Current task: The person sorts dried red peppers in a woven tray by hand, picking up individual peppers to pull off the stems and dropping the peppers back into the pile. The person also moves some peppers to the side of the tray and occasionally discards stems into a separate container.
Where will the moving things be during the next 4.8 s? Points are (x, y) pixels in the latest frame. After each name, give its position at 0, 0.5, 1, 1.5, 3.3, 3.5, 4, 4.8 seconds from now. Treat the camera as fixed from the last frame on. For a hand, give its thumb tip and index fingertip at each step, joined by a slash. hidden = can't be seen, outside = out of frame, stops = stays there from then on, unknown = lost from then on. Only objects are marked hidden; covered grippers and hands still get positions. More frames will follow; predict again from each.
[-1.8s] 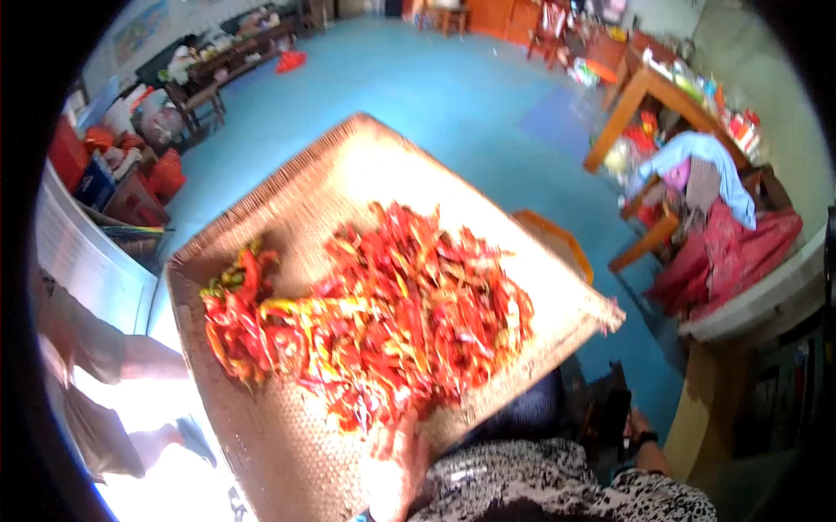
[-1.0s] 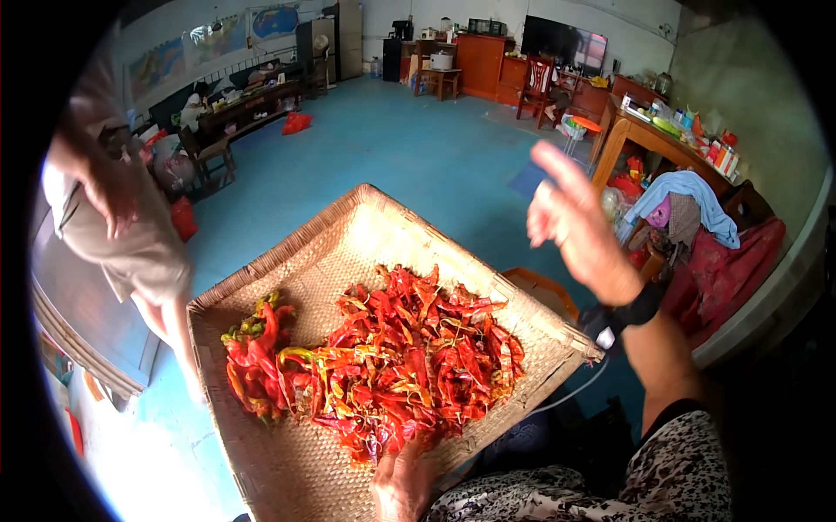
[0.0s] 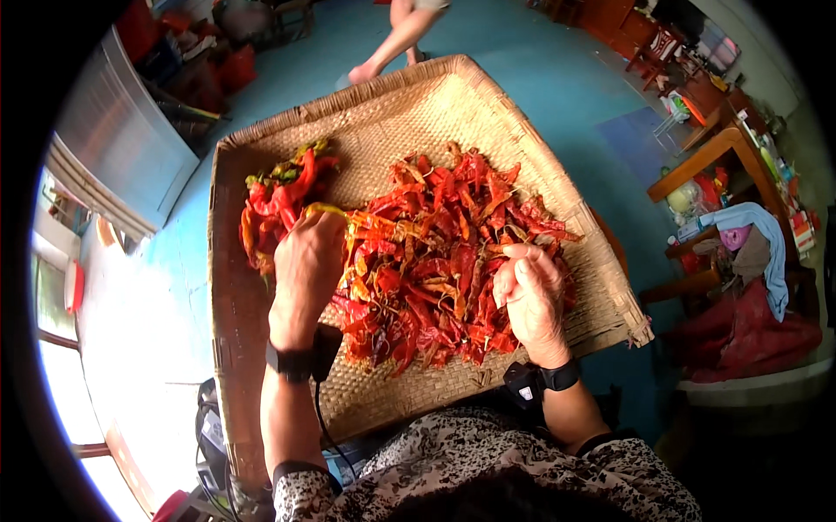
short dried red pepper: hidden hidden (442, 272) (667, 247) hidden hidden hidden hidden
left hand: (337, 224)/(340, 225) (388, 220)/(382, 213) (443, 264)/(443, 263) (378, 254)/(378, 226) (488, 296)/(471, 294) (468, 299)/(456, 287) (326, 277)/(314, 262) (333, 267)/(324, 255)
right hand: (523, 256)/(505, 247) (496, 279)/(482, 271) (435, 291)/(440, 274) (665, 244)/(664, 247) (490, 291)/(482, 265) (521, 265)/(511, 261) (619, 227)/(630, 199) (487, 257)/(480, 231)

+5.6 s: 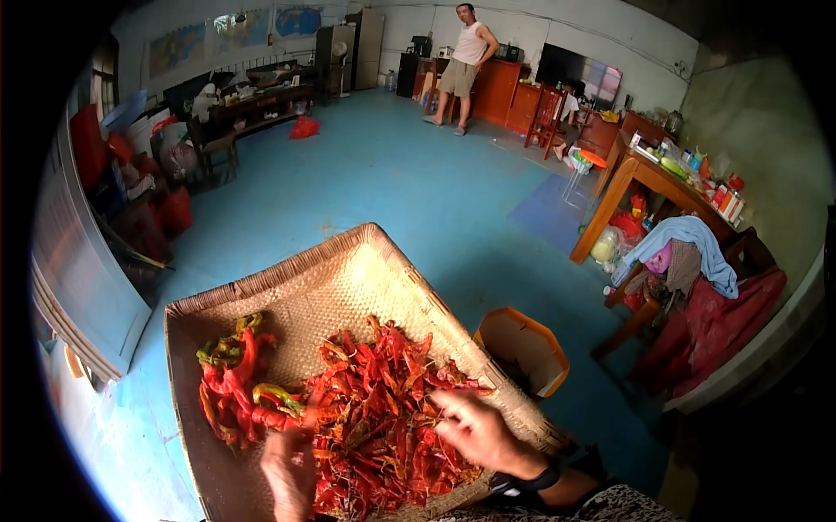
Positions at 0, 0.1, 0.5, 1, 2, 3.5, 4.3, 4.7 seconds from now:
long thin dried red pepper: (308, 420) (374, 431) (428, 409) (567, 348) hidden hidden hidden hidden
left hand: (305, 440)/(297, 431) (349, 451)/(345, 440) (386, 458)/(371, 430) (357, 455)/(360, 445) (370, 456)/(366, 449) (412, 448)/(409, 431) (395, 371)/(398, 359) (348, 447)/(350, 435)
right hand: (438, 423)/(437, 390) (403, 451)/(393, 417) (421, 416)/(415, 402) (553, 350)/(562, 336) (504, 378)/(502, 363) (436, 442)/(435, 434) (435, 410)/(425, 388) (410, 448)/(398, 435)

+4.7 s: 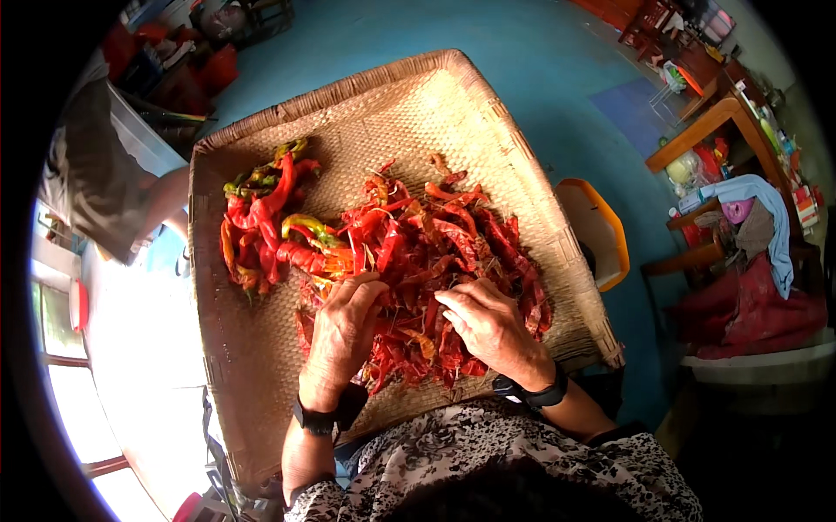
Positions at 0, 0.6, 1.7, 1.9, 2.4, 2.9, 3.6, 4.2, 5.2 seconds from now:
slender dried red pepper: hidden hidden (441, 274) (461, 277) (600, 237) hidden hidden hidden hidden
left hand: (377, 301)/(383, 285) (354, 301)/(353, 295) (352, 300)/(352, 299) (356, 300)/(357, 302) (355, 295)/(355, 294) (351, 297)/(354, 289) (348, 297)/(350, 285) (351, 298)/(353, 299) (355, 300)/(356, 300)
right hand: (449, 312)/(440, 293) (445, 284)/(434, 268) (452, 281)/(452, 262) (467, 275)/(462, 269) (640, 214)/(640, 197) (508, 243)/(516, 228) (573, 237)/(574, 221) (523, 255)/(515, 236) (488, 291)/(477, 278)

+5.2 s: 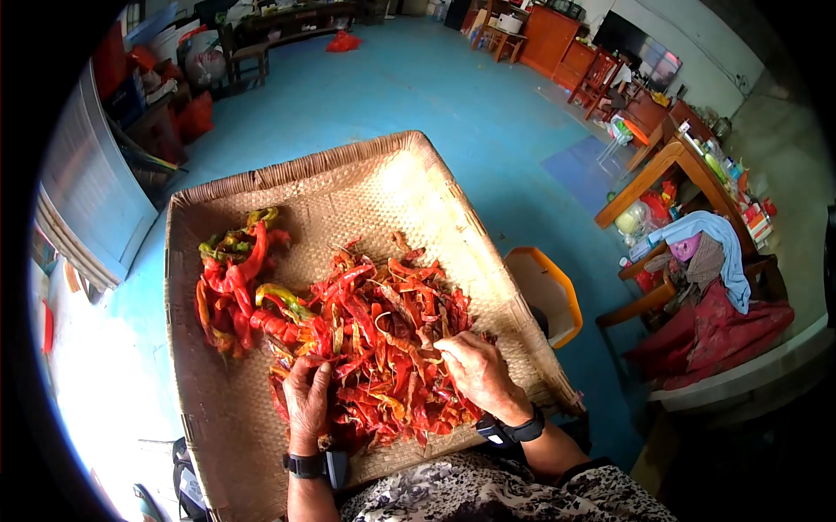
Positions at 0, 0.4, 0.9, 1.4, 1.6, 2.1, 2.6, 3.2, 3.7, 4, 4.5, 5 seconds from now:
dried red-orange pepper: (434, 350) (529, 285) hidden hidden hidden hidden hidden hidden hidden hidden hidden hidden
dried orange pepper: hidden (450, 360) (450, 360) (432, 328) (475, 329) hidden hidden hidden hidden hidden hidden hidden
long dried orange-red pepper: hidden hidden hidden hidden hidden (428, 330) (428, 330) (427, 320) (438, 335) (527, 280) hidden hidden
left hand: (327, 361)/(328, 361) (322, 355)/(323, 351) (318, 357)/(318, 346) (340, 370)/(313, 344) (439, 438)/(464, 415) (435, 399)/(443, 384) (348, 376)/(348, 352) (384, 388)/(390, 349) (420, 343)/(421, 334) (409, 334)/(405, 330) (393, 345)/(395, 337) (362, 346)/(364, 338)
right hand: (450, 351)/(440, 339) (569, 279)/(568, 268) (496, 345)/(496, 326) (440, 321)/(437, 314) (488, 304)/(490, 300) (519, 323)/(520, 314) (477, 347)/(467, 331) (433, 330)/(439, 322) (438, 340)/(443, 341) (533, 293)/(532, 287) (437, 334)/(436, 311) (396, 353)/(400, 337)

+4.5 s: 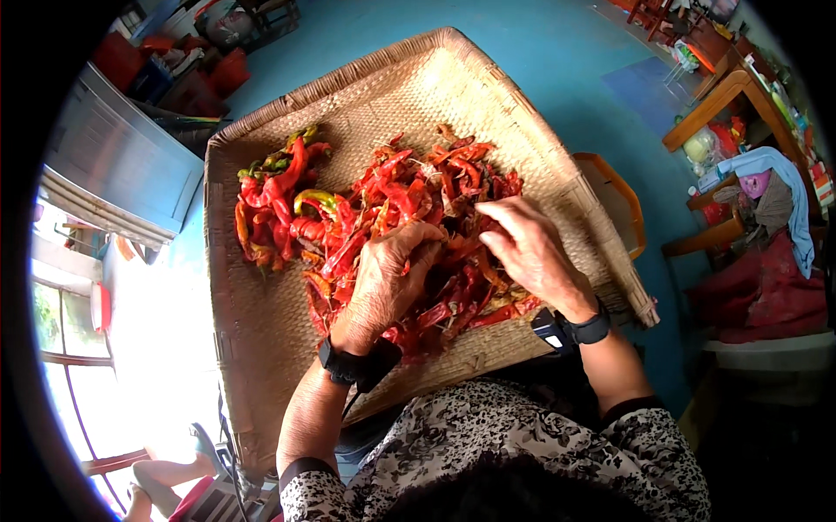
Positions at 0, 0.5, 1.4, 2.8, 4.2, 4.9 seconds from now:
left hand: (433, 243)/(435, 235) (398, 244)/(401, 236) (408, 268)/(405, 242) (447, 241)/(454, 220) (453, 230)/(450, 204) (433, 229)/(427, 210)
right hand: (484, 232)/(481, 205) (436, 252)/(441, 234) (549, 173)/(534, 154) (454, 242)/(448, 222) (452, 236)/(450, 206) (461, 225)/(462, 213)

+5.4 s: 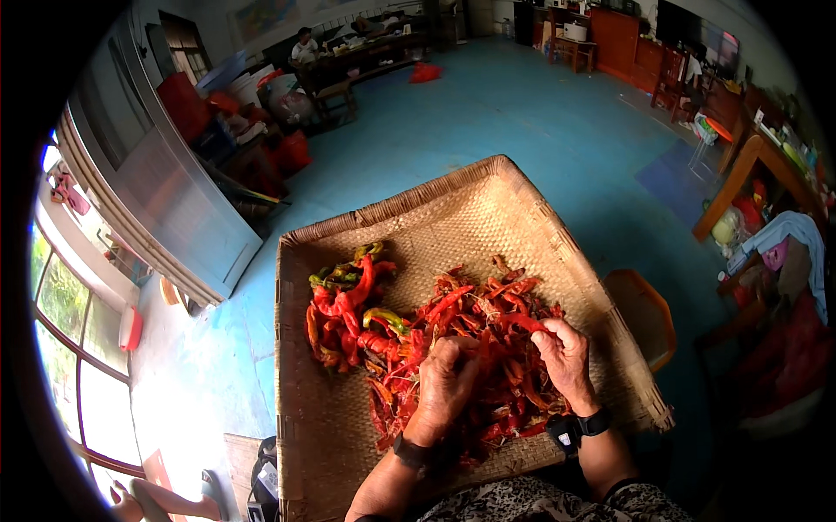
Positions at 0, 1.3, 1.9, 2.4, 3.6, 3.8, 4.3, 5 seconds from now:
broad dried dark red pepper: hidden (476, 389) (480, 387) (512, 359) hidden hidden hidden hidden
dried yellowish pepper: hidden hidden hidden hidden hidden hidden (501, 348) (525, 332)
left hand: (477, 355)/(474, 341) (471, 401)/(474, 376) (458, 389)/(459, 371) (444, 375)/(444, 370) (464, 296)/(452, 268) (468, 301)/(467, 280) (504, 366)/(503, 338) (490, 375)/(488, 350)
right hand: (535, 331)/(534, 325) (482, 404)/(479, 382) (495, 367)/(497, 362) (518, 350)/(512, 332) (633, 295)/(613, 279) (585, 313)/(576, 296) (509, 357)/(512, 332) (531, 345)/(528, 338)

